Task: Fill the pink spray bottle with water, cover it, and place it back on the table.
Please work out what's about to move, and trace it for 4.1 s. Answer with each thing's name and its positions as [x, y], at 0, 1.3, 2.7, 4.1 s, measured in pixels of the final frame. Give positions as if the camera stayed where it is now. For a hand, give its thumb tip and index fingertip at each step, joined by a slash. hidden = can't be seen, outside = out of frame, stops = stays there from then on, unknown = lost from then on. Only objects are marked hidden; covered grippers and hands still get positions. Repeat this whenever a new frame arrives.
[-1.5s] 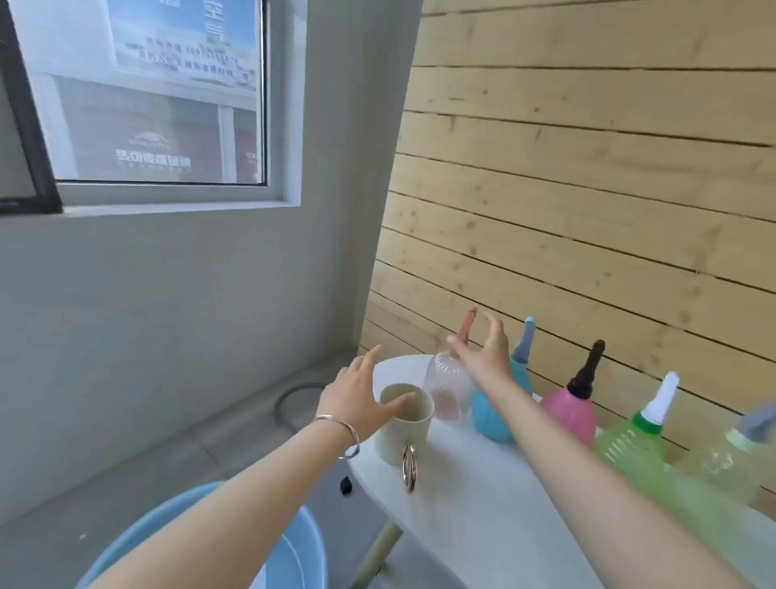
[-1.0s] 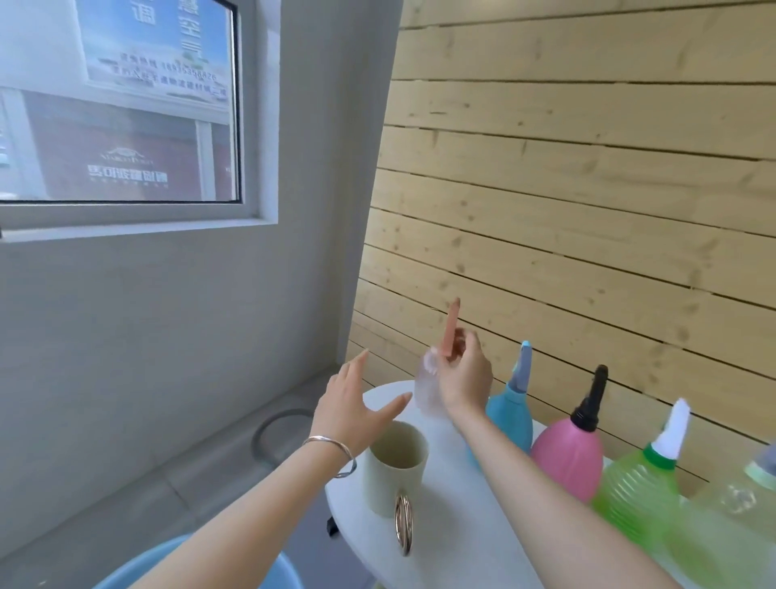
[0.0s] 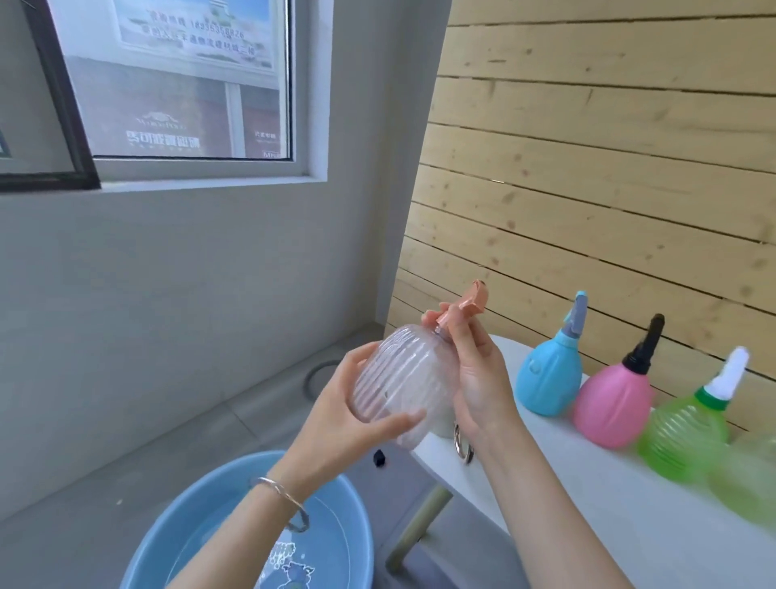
clear pink ribbed bottle: [404, 383] [482, 456] [351, 410] [202, 536]
salmon pink trigger spray head: [466, 306] [643, 327] [539, 451] hidden
pale green mug with ring handle: [445, 424] [445, 424] [467, 424] [273, 521]
left hand: [414, 397]/[394, 350] [496, 481]/[483, 425] [370, 416]/[354, 378] [217, 535]/[200, 509]
right hand: [449, 310]/[434, 316] [609, 341]/[610, 327] [466, 395]/[471, 429] [302, 518]/[315, 536]

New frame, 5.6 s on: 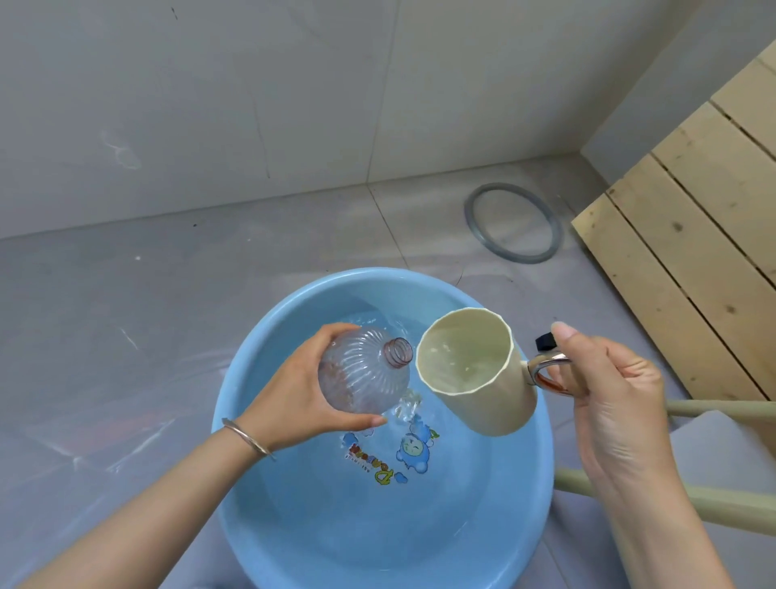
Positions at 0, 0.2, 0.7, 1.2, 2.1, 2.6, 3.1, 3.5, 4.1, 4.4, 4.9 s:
clear pink ribbed bottle: [364, 372] [364, 374] [365, 379] [363, 384] [365, 387] [364, 390] [363, 388] [344, 381] [340, 388] [338, 385] [324, 363]
pale green mug with ring handle: [478, 372] [477, 371] [483, 370] [488, 370] [488, 361] [476, 350] [467, 347] [448, 397] [430, 432] [414, 435] [427, 396]
left hand: [385, 422]/[366, 332] [387, 426]/[367, 333] [385, 432]/[366, 332] [384, 433]/[365, 340] [384, 439]/[367, 344] [383, 442]/[364, 347] [381, 442]/[362, 347] [368, 431]/[347, 343] [364, 437]/[345, 349] [364, 433]/[341, 348] [357, 407]/[327, 327]
right hand: [555, 332]/[571, 384] [539, 324]/[599, 381] [537, 318]/[611, 374] [532, 315]/[615, 375] [514, 322]/[566, 365] [489, 325]/[571, 372] [465, 339]/[534, 386] [462, 376]/[481, 406] [434, 439]/[449, 440] [409, 433]/[425, 447] [480, 394]/[490, 436]

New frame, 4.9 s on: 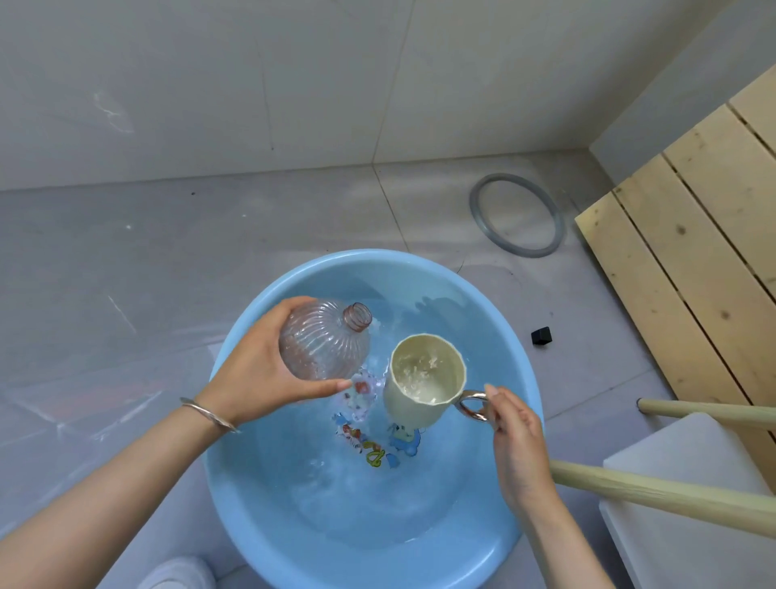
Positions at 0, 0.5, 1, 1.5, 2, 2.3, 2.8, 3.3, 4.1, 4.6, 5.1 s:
clear pink ribbed bottle: [324, 341] [345, 364] [345, 370] [349, 376] [345, 373] [345, 374] [347, 376] [346, 378] [343, 377] [341, 372] [338, 372]
pale green mug with ring handle: [424, 381] [444, 359] [447, 364] [453, 356] [463, 350] [468, 346] [476, 336] [482, 330] [484, 303] [463, 331] [429, 396]
left hand: [355, 387]/[328, 306] [365, 417]/[349, 322] [363, 422]/[349, 327] [365, 430]/[350, 335] [363, 427]/[348, 326] [364, 425]/[347, 331] [364, 428]/[349, 333] [365, 430]/[348, 336] [363, 428]/[345, 336] [362, 423]/[344, 332] [362, 421]/[344, 333]
right hand: [478, 382]/[486, 424] [511, 339]/[533, 385] [503, 339]/[522, 384] [504, 335]/[530, 378] [511, 335]/[540, 377] [518, 332]/[546, 375] [520, 327]/[552, 369] [512, 326]/[551, 370] [489, 327]/[525, 368] [485, 332]/[514, 370] [427, 392]/[444, 408]

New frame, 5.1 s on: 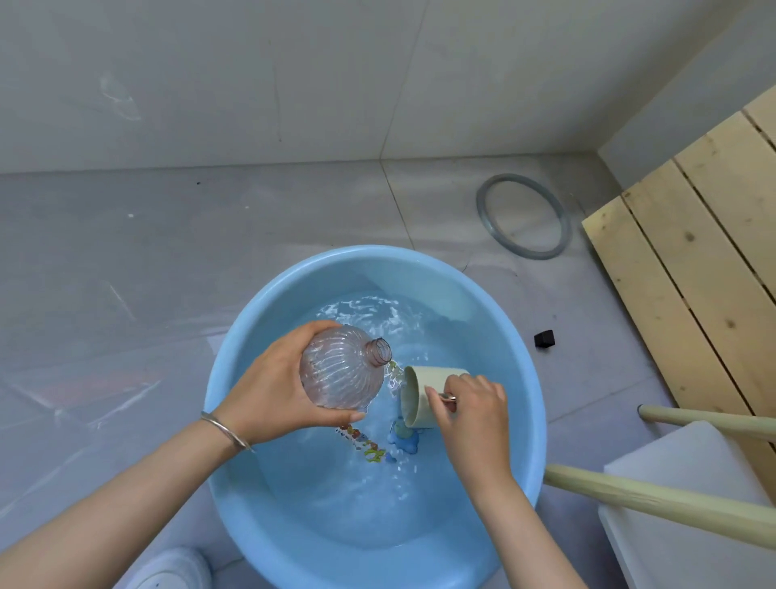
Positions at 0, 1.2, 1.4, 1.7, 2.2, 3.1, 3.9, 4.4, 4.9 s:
pale green mug with ring handle: [432, 396] [457, 350] [453, 351] [459, 344] [471, 338] [485, 331] hidden hidden hidden
right hand: [429, 392]/[447, 409] [533, 339]/[547, 393] [524, 339]/[532, 384] [525, 329]/[542, 382] [538, 329]/[567, 383] [557, 323]/[581, 378] unknown

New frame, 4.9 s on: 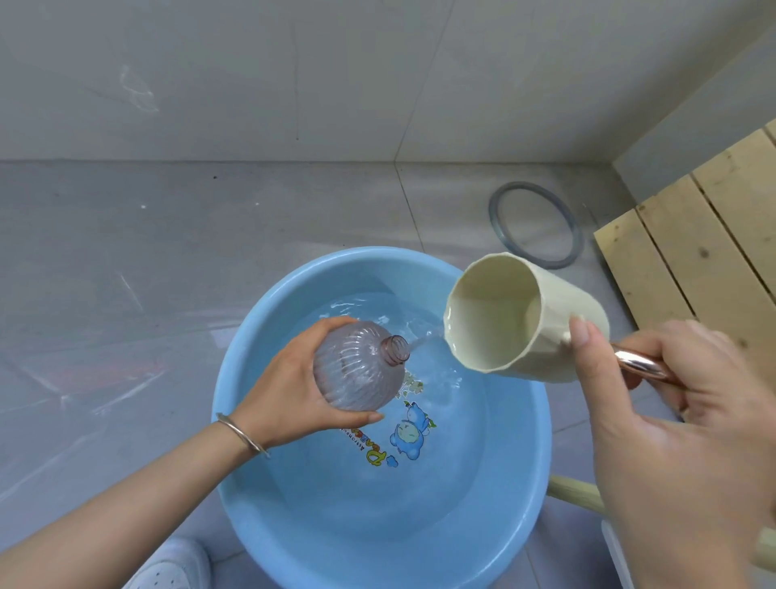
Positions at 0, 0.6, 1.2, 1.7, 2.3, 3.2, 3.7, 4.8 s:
clear pink ribbed bottle: hidden [362, 351] [635, 98] hidden hidden hidden hidden hidden

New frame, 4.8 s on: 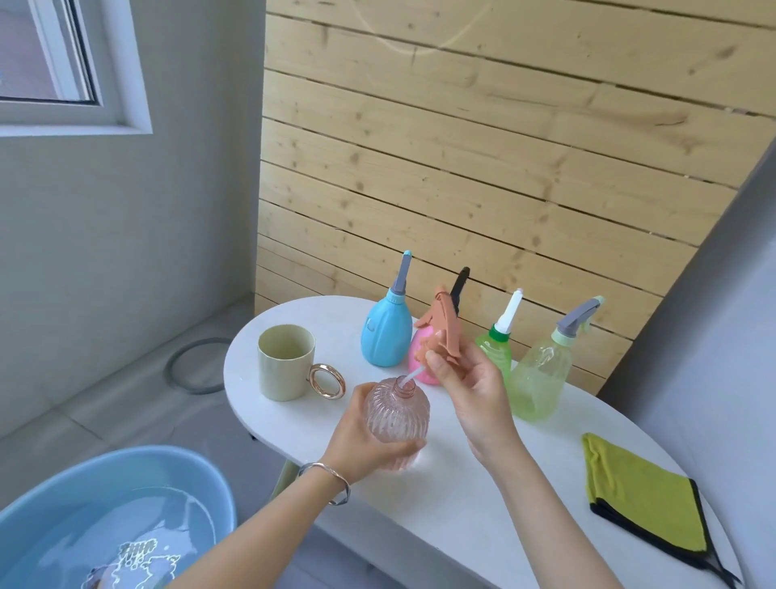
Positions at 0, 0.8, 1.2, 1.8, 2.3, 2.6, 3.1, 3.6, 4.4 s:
clear pink ribbed bottle: [396, 420] [395, 420] [392, 428] [396, 428] [395, 423] [401, 420] [400, 423] [395, 426] [318, 269]
salmon pink trigger spray head: [440, 327] [408, 356] [409, 355] [404, 358] [405, 358] [409, 359] [410, 361] [415, 359] [343, 206]
left hand: [424, 444]/[387, 391] [420, 448]/[384, 380] [413, 397]/[407, 378] [423, 394]/[411, 378] [409, 445]/[401, 374] [421, 449]/[394, 380] [424, 449]/[399, 384] [405, 452]/[384, 379] [321, 271]/[306, 239]
right hand: [428, 357]/[430, 340] [390, 390]/[400, 378] [385, 381]/[407, 378] [410, 355]/[389, 343] [404, 399]/[397, 385] [398, 394]/[406, 378] [397, 392]/[398, 380] [399, 399]/[400, 379] [320, 233]/[328, 222]

